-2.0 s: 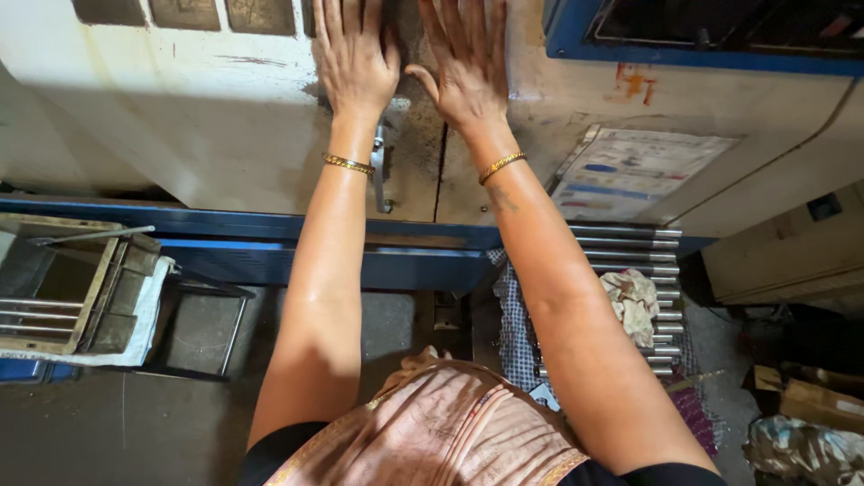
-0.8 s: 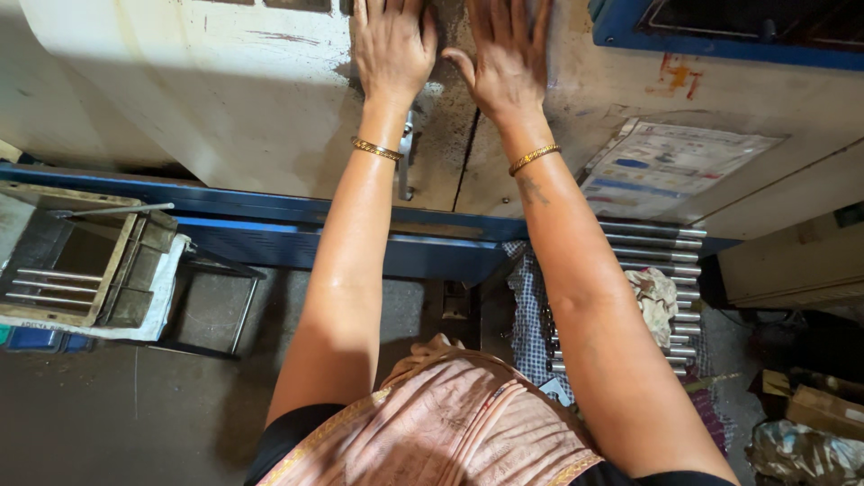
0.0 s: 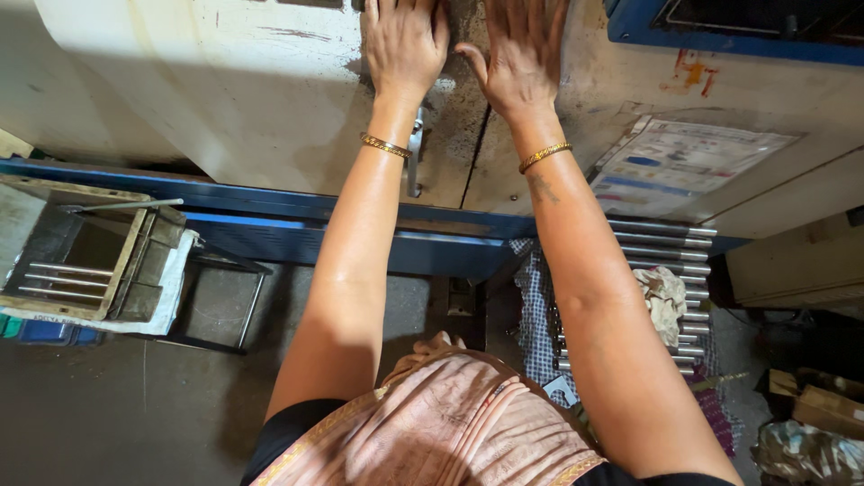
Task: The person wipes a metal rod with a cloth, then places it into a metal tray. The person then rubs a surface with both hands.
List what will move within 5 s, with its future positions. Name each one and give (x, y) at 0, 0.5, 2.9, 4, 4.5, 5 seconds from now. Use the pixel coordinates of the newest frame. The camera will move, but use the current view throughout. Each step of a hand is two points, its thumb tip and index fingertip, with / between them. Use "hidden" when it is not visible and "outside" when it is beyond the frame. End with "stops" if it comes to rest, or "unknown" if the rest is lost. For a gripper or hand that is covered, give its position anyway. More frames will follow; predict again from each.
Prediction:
sliding machine door with handle: (279, 92) (279, 92) hidden hidden (118, 124) (118, 124)

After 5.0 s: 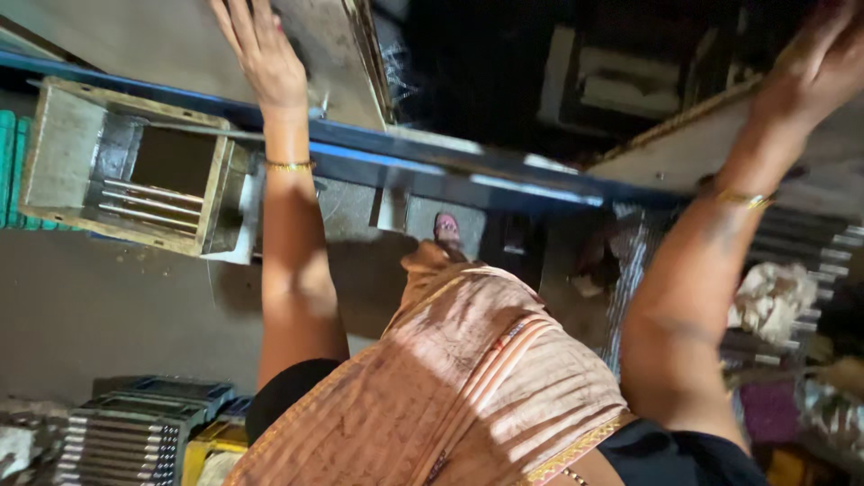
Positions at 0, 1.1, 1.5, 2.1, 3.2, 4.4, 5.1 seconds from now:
shiny steel rod: hidden outside outside (498, 74) (619, 301) (692, 361) (701, 362)
right hand: outside outside outside (494, 70)/(487, 64) (620, 297)/(617, 293) (703, 340)/(687, 357) (785, 330)/(763, 317)

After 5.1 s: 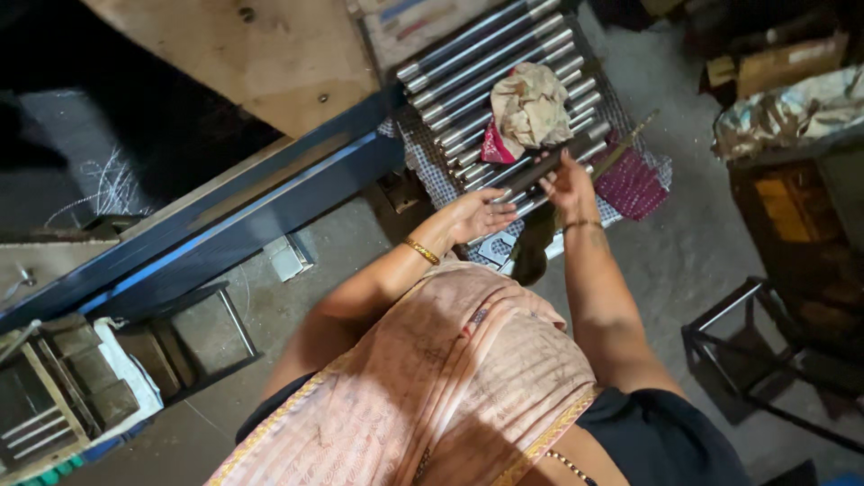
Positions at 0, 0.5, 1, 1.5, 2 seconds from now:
dark rod with shiny ends: (543, 167) (432, 231) (327, 233) (168, 109) outside
left hand: (507, 184)/(516, 194) (377, 237)/(380, 241) (267, 272)/(267, 258) outside outside
right hand: (559, 125)/(540, 127) (435, 218)/(426, 218) (322, 230)/(325, 217) (154, 124)/(163, 86) outside

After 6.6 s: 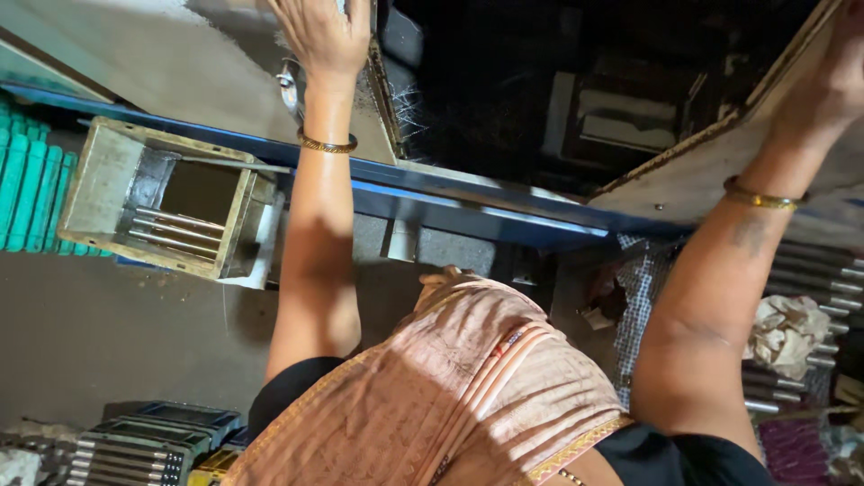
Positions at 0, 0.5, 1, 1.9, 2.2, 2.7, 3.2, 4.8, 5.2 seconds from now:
sliding machine door with handle: (203, 68) (203, 68) (203, 68) (203, 68) (203, 68) (203, 68) (203, 68) (231, 61) (254, 58)
right hand: (849, 7)/(833, 3) outside/(837, 1) outside/(831, 16) (836, 31)/(814, 60) (830, 37)/(811, 47) (835, 32)/(826, 79) (850, 17)/(834, 34) outside outside

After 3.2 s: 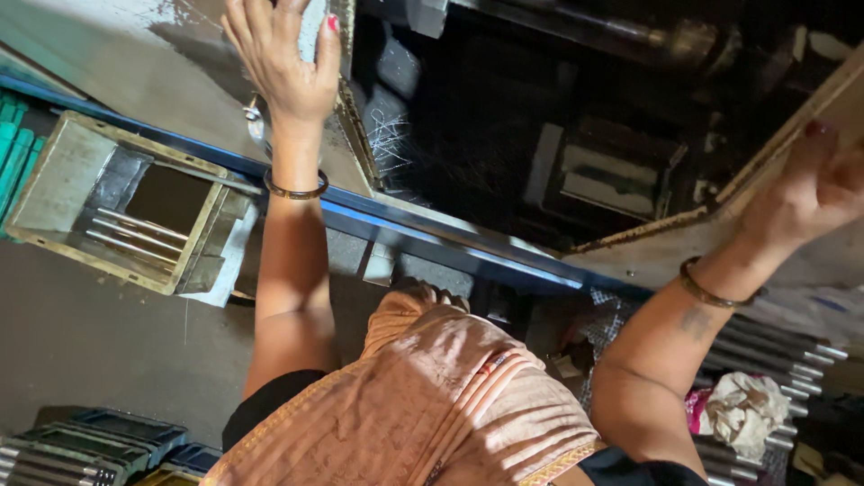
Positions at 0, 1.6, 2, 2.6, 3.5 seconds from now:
sliding machine door with handle: (182, 74) (209, 72) (231, 70) (333, 85) (436, 108)
left hand: (330, 24)/outside (288, 110)/(272, 101) (334, 132)/(319, 123) (460, 200)/(436, 178) (544, 232)/(547, 204)
right hand: (820, 127)/(804, 140) outside outside (705, 199)/(766, 173) (695, 218)/(753, 175)

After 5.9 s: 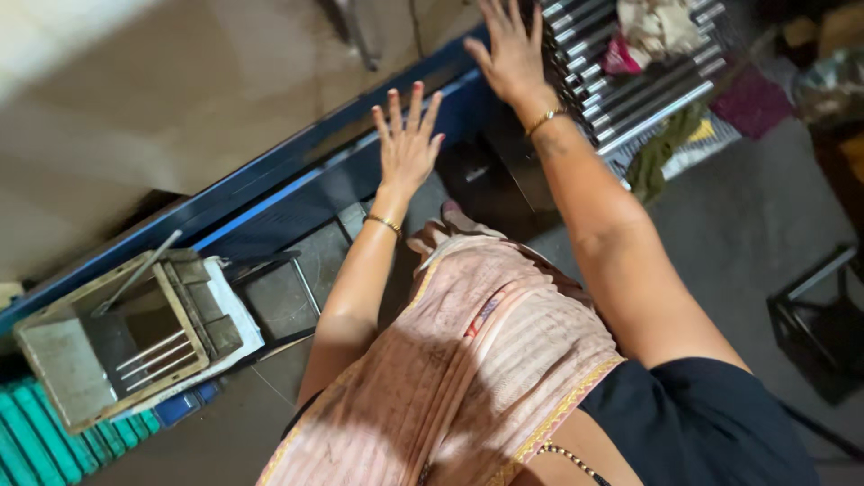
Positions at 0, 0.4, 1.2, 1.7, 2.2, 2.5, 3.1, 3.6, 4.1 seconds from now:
cream and pink rag: (653, 30) (653, 30) (586, 41) (621, 54) (601, 65) (608, 48) (614, 76) (606, 78) (590, 42)
left hand: (449, 130)/(444, 80) (481, 138)/(485, 86) (613, 26)/(612, 9) (647, 25)/(661, 10) (631, 20)/(638, 0) (621, 25)/outside (651, 77)/(669, 21) (631, 17)/(642, 17) (610, 11)/outside
right hand: (461, 35)/outside (575, 91)/(612, 71) (682, 36)/(658, 24) outside (621, 29)/(627, 14) outside (632, 20)/outside (600, 56)/(612, 11) (599, 81)/outside

